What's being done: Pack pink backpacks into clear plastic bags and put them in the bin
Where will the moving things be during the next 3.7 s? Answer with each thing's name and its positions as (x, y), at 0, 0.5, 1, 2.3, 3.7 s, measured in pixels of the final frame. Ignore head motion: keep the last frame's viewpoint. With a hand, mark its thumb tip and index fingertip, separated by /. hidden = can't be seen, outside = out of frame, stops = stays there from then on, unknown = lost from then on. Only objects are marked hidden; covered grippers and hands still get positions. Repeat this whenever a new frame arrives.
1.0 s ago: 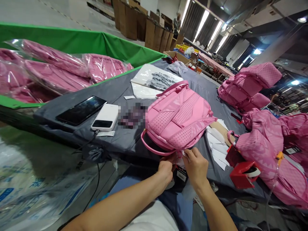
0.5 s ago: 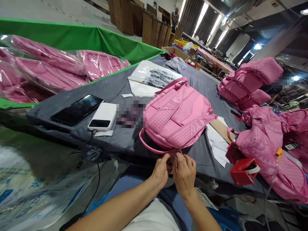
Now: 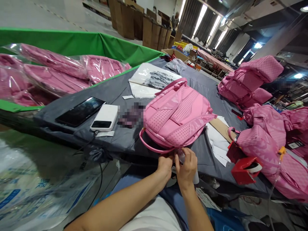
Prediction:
backpack hang tags with translucent white wrapper: (180, 158) (175, 165) (174, 167) (183, 173) (179, 170)
left hand: (177, 154)/(174, 152) (178, 155)/(175, 155) (175, 156)/(173, 154) (186, 163)/(179, 158) (179, 158)/(177, 154)
right hand: (179, 155)/(180, 150) (179, 155)/(175, 156) (179, 153)/(177, 156) (252, 173)/(251, 178) (183, 157)/(184, 161)

